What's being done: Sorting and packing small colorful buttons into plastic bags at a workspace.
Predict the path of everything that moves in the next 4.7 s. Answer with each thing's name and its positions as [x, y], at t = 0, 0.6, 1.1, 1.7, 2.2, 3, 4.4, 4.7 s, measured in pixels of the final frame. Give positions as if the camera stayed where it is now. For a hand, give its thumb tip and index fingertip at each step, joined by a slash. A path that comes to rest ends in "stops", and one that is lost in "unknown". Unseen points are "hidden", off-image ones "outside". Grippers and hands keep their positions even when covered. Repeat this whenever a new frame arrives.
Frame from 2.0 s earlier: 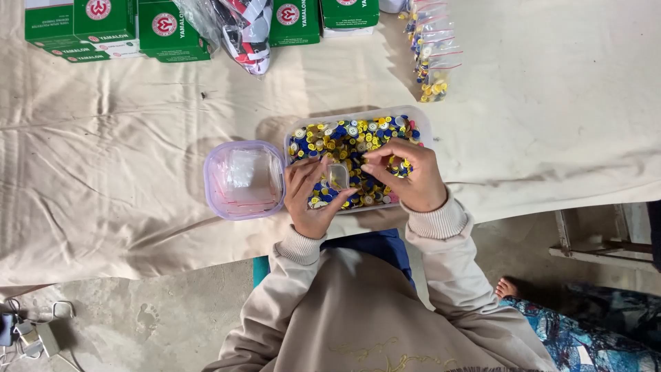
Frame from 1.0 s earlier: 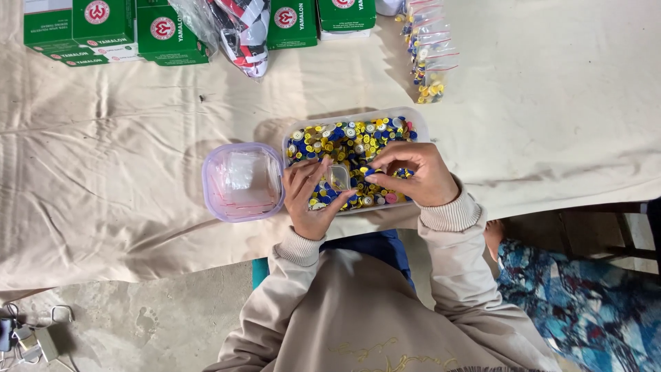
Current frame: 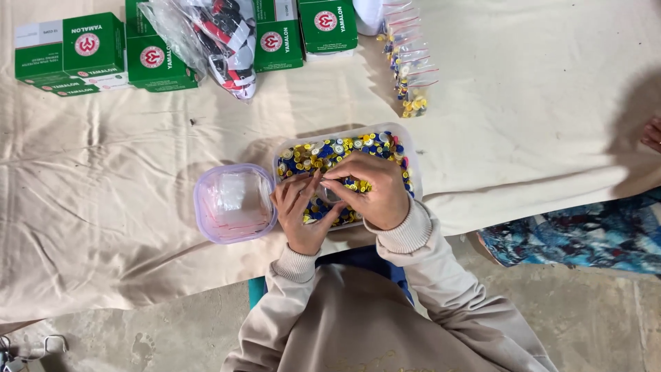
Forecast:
small clear zip bag: [326, 190] [332, 186] [328, 181] [333, 183] [350, 184] [350, 183] [330, 183] [339, 188]
left hand: [344, 196]/[319, 171] [344, 188]/[323, 163] [339, 188]/[319, 165] [349, 192]/[325, 167] [364, 192]/[343, 166] [363, 192]/[342, 164] [346, 194]/[320, 167] [354, 197]/[330, 171]
right hand: [324, 176]/[322, 174] [336, 169]/[340, 162] [365, 150]/[365, 146] [373, 181]/[374, 177] [358, 182]/[360, 170] [363, 179]/[362, 159] [381, 169]/[383, 166] [377, 172]/[376, 167]

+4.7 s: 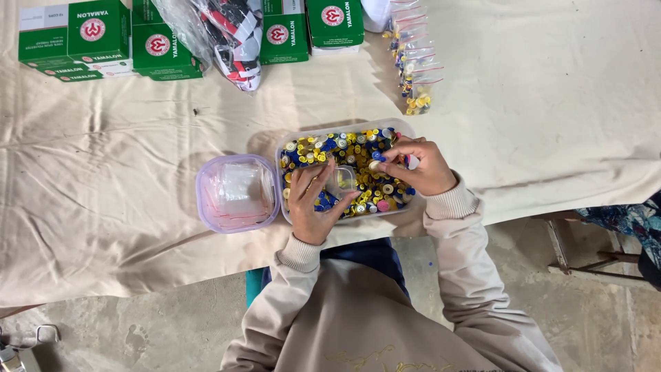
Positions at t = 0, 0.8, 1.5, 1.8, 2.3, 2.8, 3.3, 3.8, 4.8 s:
small clear zip bag: [342, 180] [346, 176] [345, 175] [327, 168] [329, 172] [349, 179] [348, 179] [350, 180] [340, 175]
white button: [375, 165] [354, 175] hidden hidden hidden hidden hidden hidden hidden
left hand: [356, 189]/[333, 162] [359, 184]/[339, 157] [356, 182]/[338, 157] [342, 178]/[316, 153] [342, 180]/[320, 156] [362, 189]/[345, 162] [362, 187]/[344, 163] [361, 189]/[345, 163] [351, 184]/[331, 158]
right hand: [379, 166]/[379, 161] [363, 178]/[361, 171] [356, 180]/[355, 157] [372, 175]/[370, 164] [365, 169]/[362, 161] [362, 176]/[360, 165] [362, 176]/[361, 166] [358, 171]/[358, 163] [394, 155]/[388, 152]

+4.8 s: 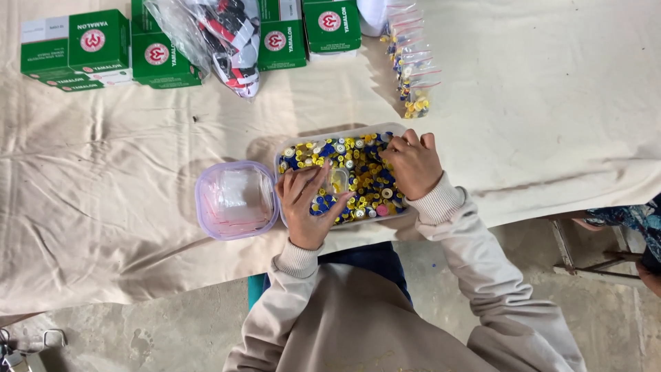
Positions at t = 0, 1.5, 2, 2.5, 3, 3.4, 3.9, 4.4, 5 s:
small clear zip bag: [338, 181] [351, 183] [349, 182] [336, 180] [343, 181] [354, 182] stops
cream button: hidden [360, 179] [347, 185] [338, 181] hidden hidden hidden hidden hidden
cream button: hidden hidden hidden hidden hidden [385, 162] [362, 180] [353, 185] [351, 183]
left hand: [348, 189]/[328, 164] [361, 190]/[345, 162] [361, 190]/[343, 162] [348, 188]/[328, 163] [355, 190]/[336, 163] [365, 190]/[350, 164] [366, 189]/[352, 163] [367, 190]/[350, 163] [363, 190]/[344, 163]
right hand: [393, 159]/[387, 156] [363, 177]/[361, 174] [373, 175]/[371, 161] [404, 151]/[404, 152] [391, 151]/[395, 154] [386, 169]/[389, 160] [371, 176]/[372, 175] [389, 158]/[390, 148] [386, 171]/[386, 168]

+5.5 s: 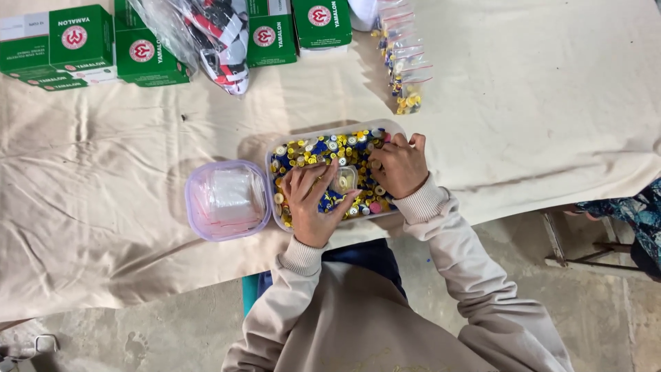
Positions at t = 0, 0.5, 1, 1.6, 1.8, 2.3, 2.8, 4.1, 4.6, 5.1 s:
small clear zip bag: [345, 180] [344, 179] [339, 179] [342, 181] [345, 181] [339, 183] [338, 174] [350, 134] [352, 130] [357, 124]
cream button: hidden [364, 172] [339, 180] [342, 182] hidden hidden hidden hidden hidden hidden
cream button: hidden hidden hidden [371, 166] [362, 172] [341, 181] hidden hidden hidden hidden
left hand: [356, 187]/[337, 160] [355, 186]/[339, 160] [352, 186]/[332, 159] [357, 187]/[337, 160] [359, 187]/[339, 161] [353, 188]/[333, 163] [351, 182]/[332, 150] [349, 117]/[358, 126] [360, 125]/[355, 103] [357, 135]/[360, 131]
right hand: [375, 164]/[374, 161] [358, 181]/[357, 159] [374, 165]/[377, 156] [368, 173]/[368, 161] [359, 182]/[358, 164] [369, 162]/[368, 143] [343, 174]/[339, 136] [361, 116]/[367, 115] [356, 133]/[361, 126] [367, 121]/[364, 126]

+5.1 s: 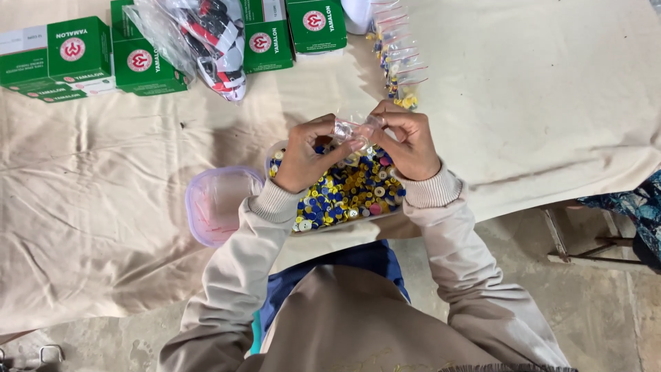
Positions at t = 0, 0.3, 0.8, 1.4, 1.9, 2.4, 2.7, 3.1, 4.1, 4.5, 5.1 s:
small clear zip bag: [355, 132] [361, 147] [419, 103] [414, 110] [409, 111] stops
small clear zip bag: hidden hidden hidden hidden hidden [229, 205] [228, 185] [305, 169] [322, 198] [338, 214] [325, 187]
left hand: [355, 141]/[358, 138] [363, 160]/[357, 152] [226, 201]/[211, 194] [235, 224]/[219, 215] [235, 234]/[219, 210] [228, 234]/[229, 232] [240, 209]/[241, 203] [303, 202]/[302, 199] [299, 222]/[301, 204] [334, 221]/[333, 215] [325, 201]/[323, 205]
right hand: [365, 128]/[362, 132] [370, 146]/[367, 145] [426, 94]/[425, 96] [406, 112]/[422, 109] [423, 111]/[441, 101] [445, 129]/[452, 122] [418, 163]/[420, 158] [309, 196]/[311, 182] [325, 198]/[326, 174] [326, 209]/[327, 184] [335, 191]/[341, 181]

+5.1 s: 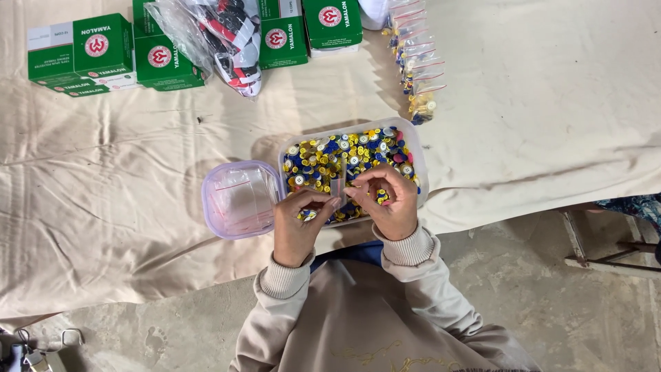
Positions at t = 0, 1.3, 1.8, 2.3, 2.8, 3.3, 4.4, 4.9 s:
small clear zip bag: [339, 183] [334, 187] [347, 183] [331, 187] [348, 195] [351, 198] [343, 186] [343, 187]
left hand: [338, 197]/[336, 201] [350, 207]/[350, 211] [343, 201]/[340, 213] [356, 204]/[354, 215] [318, 196]/[322, 184] [326, 201]/[331, 192] [357, 191]/[344, 174] [359, 195]/[336, 174]
right hand: [348, 187]/[354, 177] [348, 205]/[348, 202] [351, 194]/[347, 193] [361, 190]/[350, 186] [381, 201]/[375, 199] [376, 203]/[377, 192] [386, 199]/[389, 193] [378, 206]/[379, 200]

